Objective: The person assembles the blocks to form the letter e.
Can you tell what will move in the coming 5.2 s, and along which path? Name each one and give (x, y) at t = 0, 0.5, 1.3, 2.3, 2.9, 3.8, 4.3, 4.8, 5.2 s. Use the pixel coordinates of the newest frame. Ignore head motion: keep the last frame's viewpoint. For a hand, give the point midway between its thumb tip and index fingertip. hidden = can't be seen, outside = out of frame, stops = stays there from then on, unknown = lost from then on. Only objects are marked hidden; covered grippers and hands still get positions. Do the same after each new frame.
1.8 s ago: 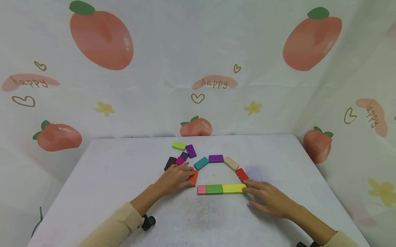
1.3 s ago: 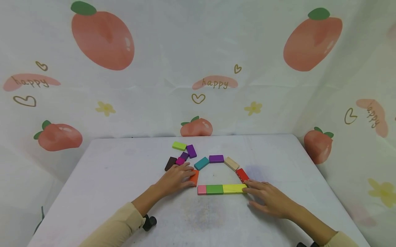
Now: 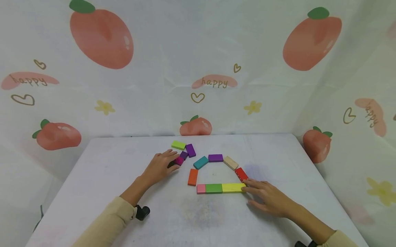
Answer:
dark brown rectangular block: (171, 164) (169, 165) (173, 181) (186, 195) (191, 196) stops
left hand: (177, 163) (167, 168) (169, 187) (182, 201) (187, 203) (190, 201) (189, 191) (187, 157) (188, 151)

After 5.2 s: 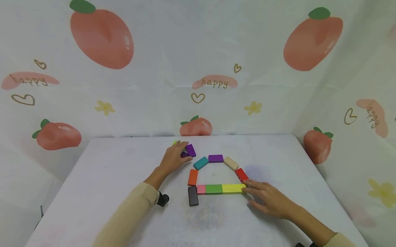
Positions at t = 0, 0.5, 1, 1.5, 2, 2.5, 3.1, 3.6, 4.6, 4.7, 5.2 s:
purple rectangular block: (191, 150) (190, 150) (191, 151) (192, 157) (193, 178) (194, 196) (197, 209) (198, 217) (202, 219) stops
left hand: (188, 151) (189, 150) (190, 149) (191, 156) (193, 178) (195, 197) (197, 215) (199, 225) stops

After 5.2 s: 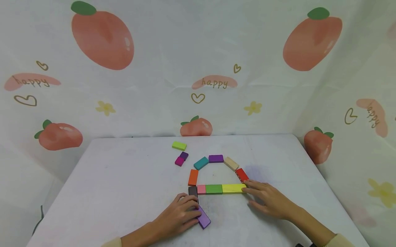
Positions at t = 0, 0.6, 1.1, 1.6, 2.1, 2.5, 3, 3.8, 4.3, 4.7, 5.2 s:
left hand: (199, 222) (199, 220) (200, 219) (200, 219) (200, 219) (200, 219) (199, 218) (185, 166) (175, 147) (175, 148) (168, 154)

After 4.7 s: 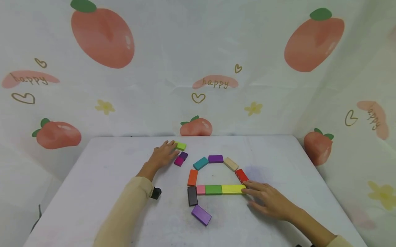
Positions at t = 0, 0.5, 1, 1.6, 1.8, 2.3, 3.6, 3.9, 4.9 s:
lime green rectangular block: (179, 146) (174, 150) (166, 160) (165, 163) (168, 167) (192, 184) (221, 220) stops
left hand: (175, 148) (167, 153) (159, 162) (158, 166) (161, 170) (184, 188) (215, 224) stops

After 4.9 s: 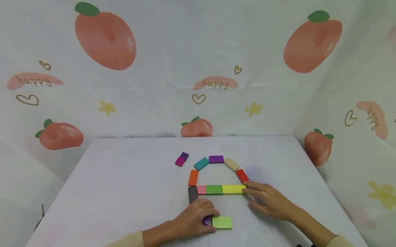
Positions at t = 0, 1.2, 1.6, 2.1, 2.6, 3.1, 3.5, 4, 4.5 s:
magenta square block: (179, 162) (179, 162) (180, 161) (178, 162) (198, 173) (224, 200) (235, 214) (240, 223) (238, 223)
left hand: (218, 225) (179, 156) (176, 157) (174, 157) (195, 169) (223, 195) (234, 209) (240, 218) (239, 220)

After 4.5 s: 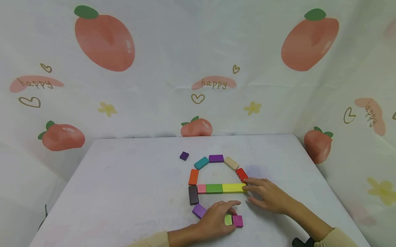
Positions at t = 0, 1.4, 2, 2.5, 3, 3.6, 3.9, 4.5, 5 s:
dark purple square block: (184, 156) (184, 156) (184, 156) (184, 155) (198, 160) (226, 184) (237, 200) (250, 217) (248, 222)
left hand: (239, 218) (192, 154) (181, 151) (180, 150) (194, 156) (224, 179) (237, 193) (250, 212) (248, 215)

